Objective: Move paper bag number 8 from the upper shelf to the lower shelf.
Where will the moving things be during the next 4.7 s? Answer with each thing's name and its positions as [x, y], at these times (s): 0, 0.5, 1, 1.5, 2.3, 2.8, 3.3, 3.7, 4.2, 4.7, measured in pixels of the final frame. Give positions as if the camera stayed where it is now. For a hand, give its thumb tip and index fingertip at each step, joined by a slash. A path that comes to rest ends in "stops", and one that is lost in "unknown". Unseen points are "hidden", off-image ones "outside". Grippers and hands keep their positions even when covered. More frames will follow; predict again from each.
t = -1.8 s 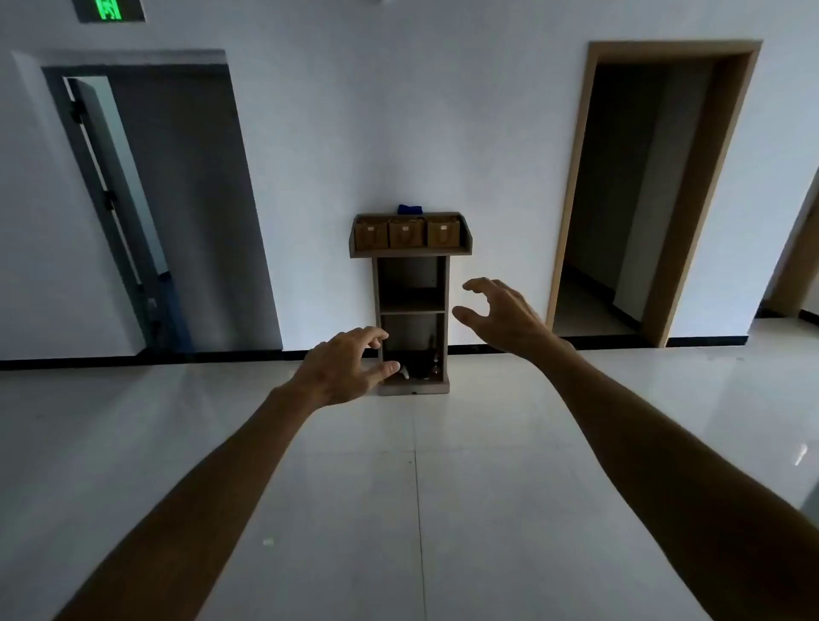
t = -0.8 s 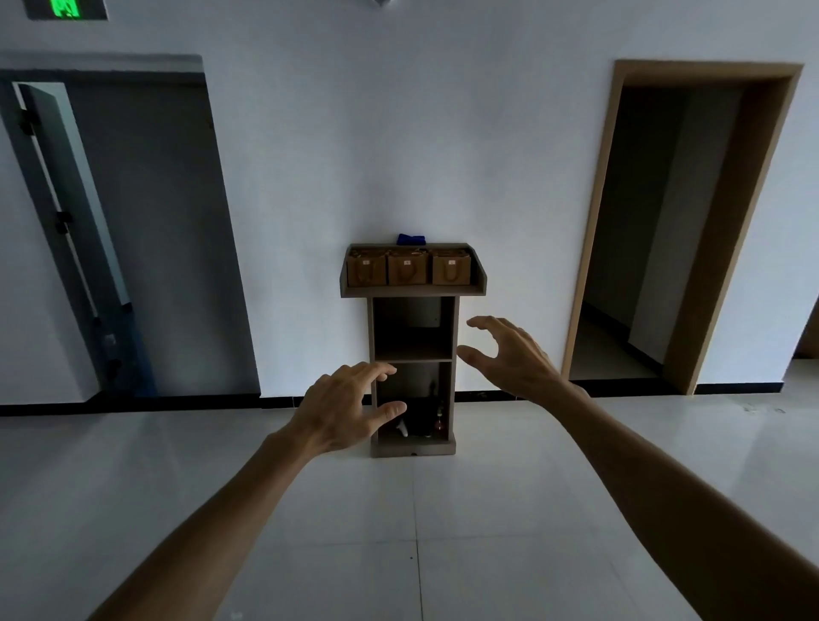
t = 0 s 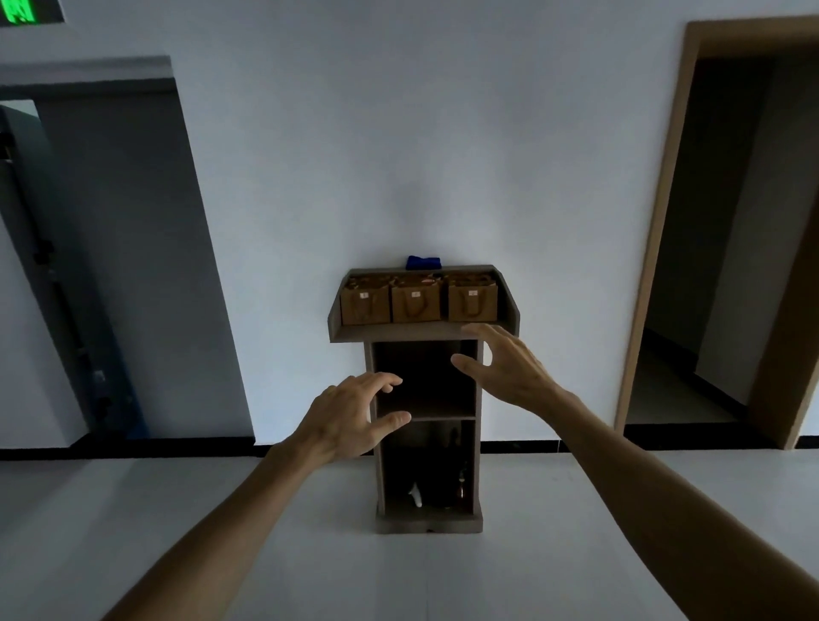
left hand: [407, 414]/[400, 379] [392, 345]/[389, 327] [384, 310]/[383, 299] [386, 298]/[386, 290] [362, 291]/[363, 287] [360, 287]/[362, 287] [360, 287]/[360, 290] [361, 279]/[362, 278] [361, 293]/[363, 291] [361, 291]/[363, 290]
right hand: [454, 357]/[463, 327] [423, 317]/[430, 300] [411, 293]/[416, 281] [408, 279]/[410, 271] [389, 277]/[387, 277] [387, 277]/[387, 278] [378, 284]/[378, 285] [377, 283]/[378, 287] [388, 281]/[388, 282] [383, 283]/[382, 277]

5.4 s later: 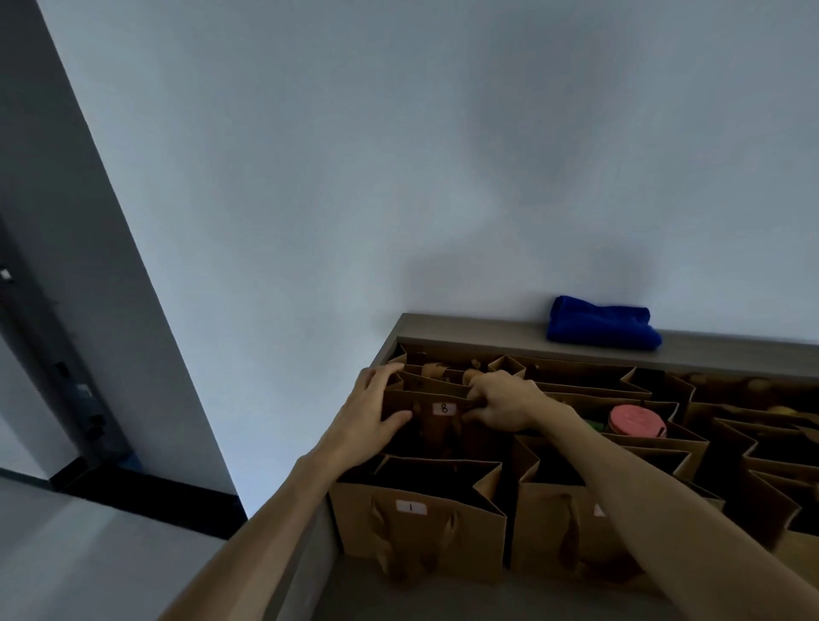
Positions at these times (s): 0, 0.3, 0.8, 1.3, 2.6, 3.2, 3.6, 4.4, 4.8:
brown paper bag number 8: [442, 423] [447, 395] [452, 330] [451, 309] outside outside outside outside outside
left hand: [410, 410]/[405, 364] [416, 388]/[377, 331] [388, 310]/[403, 310] [364, 317]/[400, 317] [624, 589]/[669, 586] outside outside outside outside
right hand: [462, 412]/[463, 415] [470, 372]/[469, 384] [494, 305]/[482, 302] [527, 297]/[559, 234] outside unknown

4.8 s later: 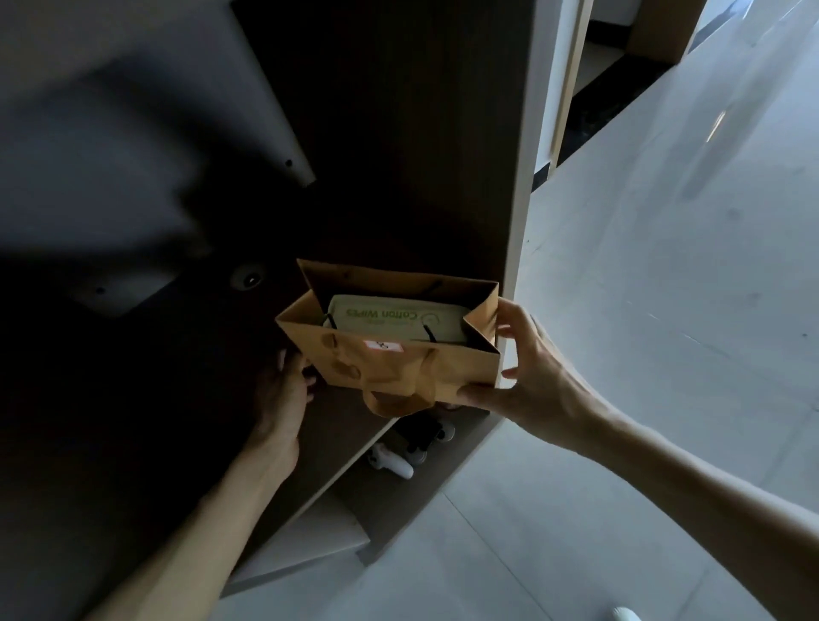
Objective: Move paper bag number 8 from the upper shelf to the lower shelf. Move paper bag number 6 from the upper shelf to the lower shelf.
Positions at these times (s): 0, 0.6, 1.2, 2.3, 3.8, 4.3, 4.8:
brown paper bag number 8: [390, 343] [400, 308] [405, 264] hidden hidden hidden hidden
left hand: [298, 351]/[300, 347] [354, 322]/[347, 311] [372, 300]/[353, 262] unknown
right hand: [459, 392]/[482, 303] [468, 380]/[474, 325] [486, 341]/[456, 297] unknown

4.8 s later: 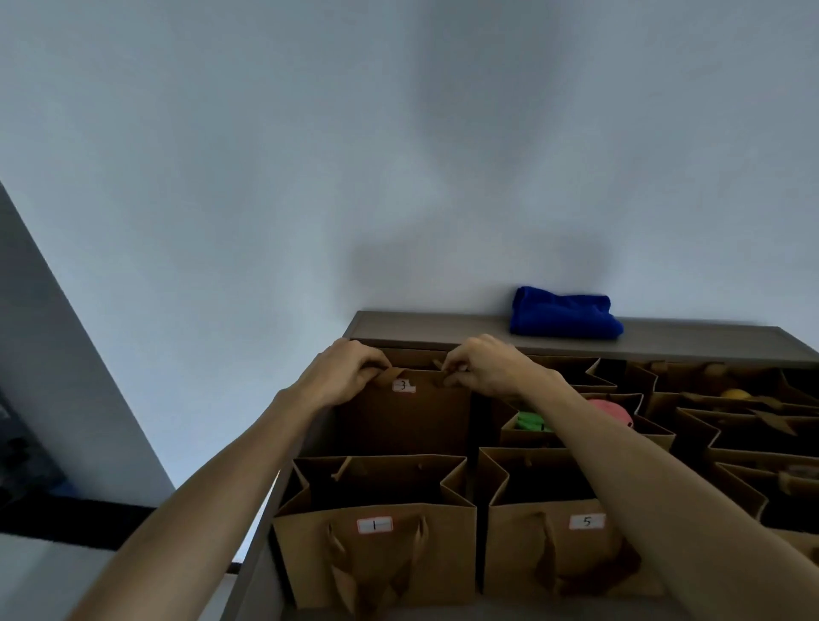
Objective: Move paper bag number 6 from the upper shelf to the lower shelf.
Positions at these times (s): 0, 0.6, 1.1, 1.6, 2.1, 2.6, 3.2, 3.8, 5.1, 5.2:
brown paper bag number 6: [601, 420] [601, 420] [601, 420] [601, 420] [601, 420] [573, 434] [580, 461] [565, 440] [604, 343] [611, 349]
brown paper bag number 5: [569, 538] [569, 538] [569, 538] [568, 517] [589, 585] [574, 558] stops
left hand: [378, 366]/[393, 366] [377, 413]/[387, 407] [484, 419]/[491, 413] [513, 429]/[519, 424] [528, 495]/[540, 488] [534, 428]/[536, 416] [533, 486]/[531, 484] [526, 437]/[529, 431] [517, 339]/[498, 319] [520, 341]/[503, 321]
right hand: [446, 380]/[438, 376] [450, 413]/[439, 405] [579, 438]/[578, 436] [617, 444]/[607, 437] [655, 512]/[649, 501] [626, 471]/[622, 468] [628, 437]/[622, 420] [605, 465]/[562, 417] [720, 319]/[734, 258] [721, 339]/[743, 281]

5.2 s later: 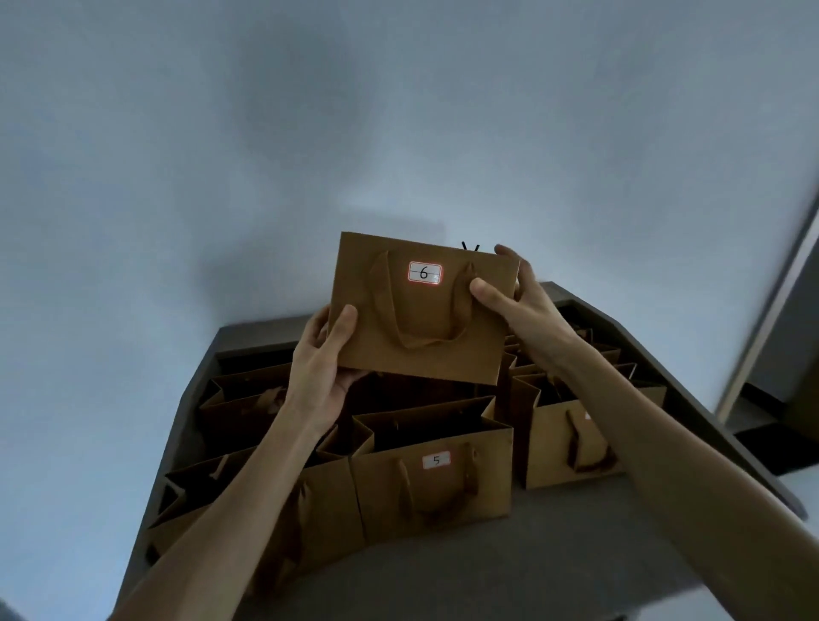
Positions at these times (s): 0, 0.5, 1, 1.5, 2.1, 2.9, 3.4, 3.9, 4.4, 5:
brown paper bag number 6: [424, 309] [491, 408] [723, 613] outside outside outside outside outside [492, 615] outside
left hand: [354, 313]/[346, 303] [395, 392]/[397, 362] [574, 537]/[555, 485] outside outside outside outside outside/[451, 602] outside/[463, 607] outside
right hand: [476, 285]/[494, 247] [564, 374]/[568, 360] outside outside outside outside outside outside outside outside

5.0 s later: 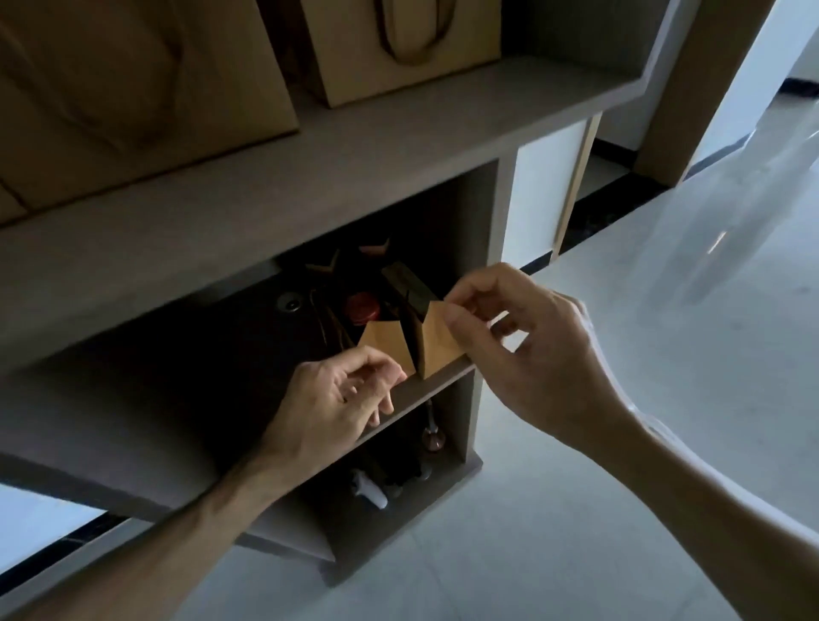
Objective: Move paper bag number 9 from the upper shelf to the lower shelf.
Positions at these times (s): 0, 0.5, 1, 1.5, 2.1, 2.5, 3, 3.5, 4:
brown paper bag number 2: [403, 38] [403, 38] [403, 38] [403, 38] [403, 38] [403, 38] [403, 38] [409, 25] [410, 18]
left hand: [402, 368]/[405, 381] outside unknown

